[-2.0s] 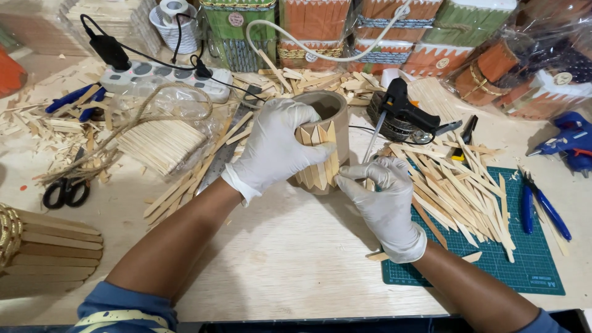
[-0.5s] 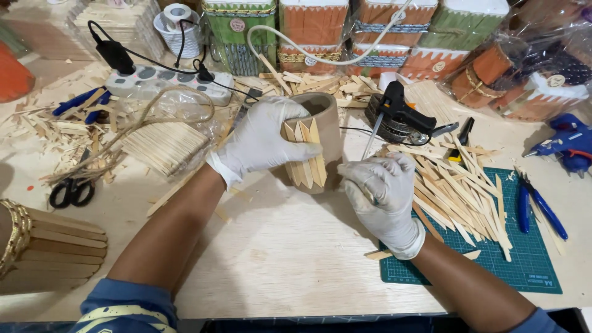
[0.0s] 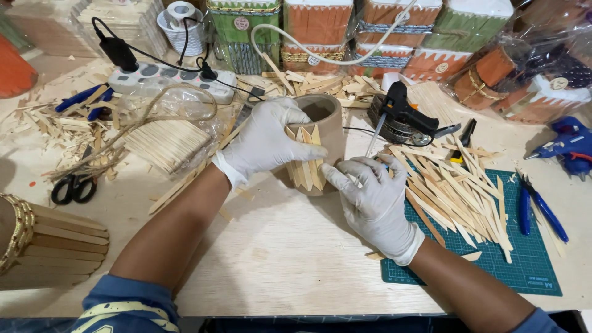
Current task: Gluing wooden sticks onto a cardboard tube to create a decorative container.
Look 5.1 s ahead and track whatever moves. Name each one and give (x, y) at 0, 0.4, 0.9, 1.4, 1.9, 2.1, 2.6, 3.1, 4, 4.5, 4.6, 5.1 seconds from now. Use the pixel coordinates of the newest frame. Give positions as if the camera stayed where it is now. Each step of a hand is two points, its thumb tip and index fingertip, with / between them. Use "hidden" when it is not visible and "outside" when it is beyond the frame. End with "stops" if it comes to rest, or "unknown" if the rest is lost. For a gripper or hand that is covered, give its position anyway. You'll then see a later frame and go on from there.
pointed wooden stick: (376, 255) (376, 255) (376, 255) (376, 255) (376, 255) (376, 255) (376, 255) (392, 257) (322, 162) (314, 161) stops
pointed wooden stick: (318, 155) (317, 158) (313, 155) (305, 156) stops
left hand: (324, 156)/(314, 138) (321, 157)/(310, 141) (314, 147)/(313, 126) (310, 158)/(303, 135) (296, 146)/(309, 118) (299, 120)/(311, 110) (320, 149)/(324, 134) (311, 158)/(326, 133) (296, 153)/(297, 114) stops
right hand: (344, 182)/(324, 169) (341, 189)/(321, 172) (355, 177)/(347, 159) (371, 169)/(361, 159) (396, 155)/(382, 150) (420, 144)/(404, 140) (470, 132)/(456, 118) (405, 261)/(405, 252) (324, 169)/(325, 169) (315, 167)/(316, 168) stops

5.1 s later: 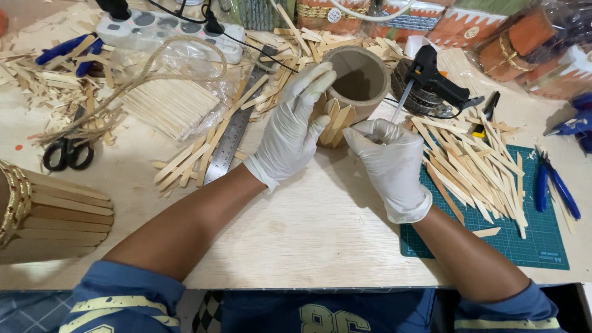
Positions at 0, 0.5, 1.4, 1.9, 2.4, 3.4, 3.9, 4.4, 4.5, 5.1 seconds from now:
black hot glue gun: (435, 79) (435, 79) (435, 79) (435, 79) (435, 79) (423, 72) (470, 73) (434, 132) (429, 135) (417, 137)
pointed wooden stick: (344, 127) (348, 125) (350, 125) (373, 158) (384, 152) (372, 135) (365, 133) (369, 141) stops
left hand: (330, 113)/(333, 73) (334, 112)/(335, 72) (336, 117)/(333, 70) (360, 156)/(360, 186) (363, 185)/(367, 207) (352, 171)/(359, 187) (348, 168)/(355, 184) (351, 174)/(357, 192) (350, 176)/(356, 193) (354, 177)/(357, 196)
right hand: (339, 134)/(344, 135) (347, 130)/(350, 131) (346, 131)/(348, 132) (380, 174)/(382, 155) (388, 174)/(382, 160) (425, 101)/(439, 66) (449, 104)/(448, 89) (438, 148)/(436, 152) (433, 152)/(425, 148) (416, 152)/(411, 140)

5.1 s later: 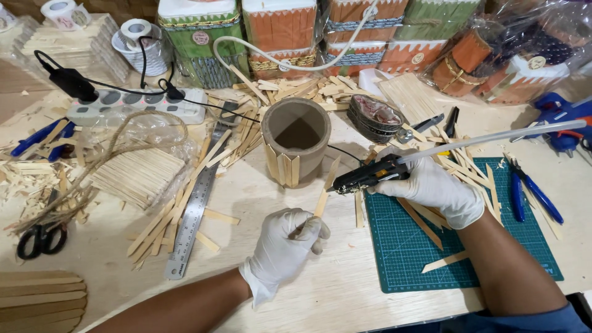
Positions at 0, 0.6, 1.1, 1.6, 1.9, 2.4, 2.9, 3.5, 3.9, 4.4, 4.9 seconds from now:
black hot glue gun: (372, 174) (371, 173) (370, 175) (371, 176) (369, 179) (369, 179) (365, 186) (414, 99) (398, 100) (388, 108) (388, 108)
pointed wooden stick: (327, 188) (325, 188) (325, 189) (324, 191) (323, 193) (323, 195) (320, 196) (324, 196) (325, 196) (324, 196) (326, 205)
left hand: (317, 222)/(322, 242) (316, 221)/(323, 240) (317, 221)/(323, 241) (316, 223)/(323, 241) (317, 227)/(321, 246) (314, 232)/(314, 253) (314, 233)/(309, 253) (313, 227)/(307, 253) (314, 228)/(317, 248) (312, 228)/(316, 250) (319, 235)/(318, 254)
right hand: (375, 187)/(371, 175) (372, 189)/(372, 174) (371, 190)/(373, 173) (370, 190)/(376, 176) (368, 196)/(380, 184) (368, 194)/(382, 187) (365, 204)/(367, 185) (424, 122)/(413, 103) (402, 119)/(412, 99) (390, 120)/(401, 96) (333, 187)/(333, 179)

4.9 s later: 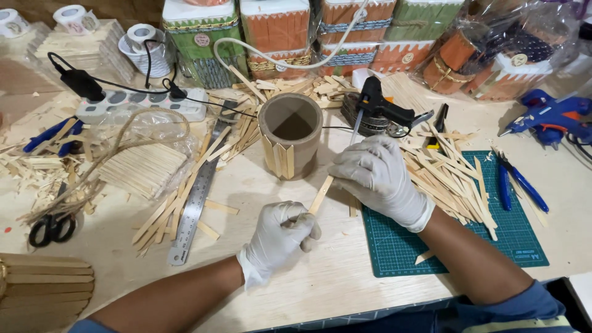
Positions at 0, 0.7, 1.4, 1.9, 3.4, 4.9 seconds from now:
pointed wooden stick: (322, 192) (343, 146) (322, 139) (310, 143) (308, 149) (298, 153)
pointed wooden stick: (290, 162) (293, 165) (306, 149) (305, 149) (302, 155) (292, 155)
left hand: (316, 222)/(315, 239) (287, 172)/(294, 126) (297, 149)/(296, 127) (300, 150)/(295, 129) (302, 147)/(293, 134) (304, 147)/(293, 134)
right hand: (328, 175)/(328, 167) (340, 160)/(343, 153) (329, 165)/(334, 152) (319, 167)/(323, 157) (319, 170)/(320, 161) (342, 164)/(364, 182)

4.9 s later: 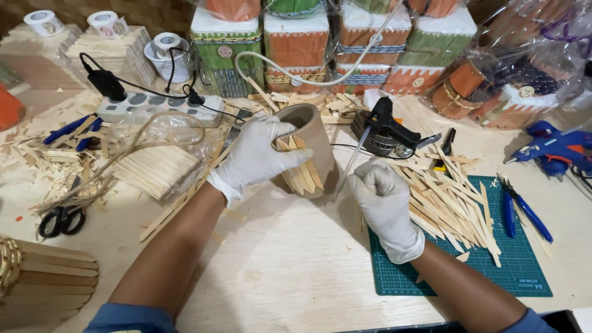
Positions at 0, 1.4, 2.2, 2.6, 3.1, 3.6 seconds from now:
left hand: (315, 159)/(306, 145) (306, 168)/(302, 152) (311, 171)/(309, 147) (305, 173)/(307, 160) (309, 161)/(325, 130) (269, 165)/(290, 155)
right hand: (350, 178)/(371, 196) (338, 214)/(338, 219) (371, 186)/(371, 195) (369, 169)/(371, 187) (465, 128)/(472, 134) (424, 144)/(420, 141)

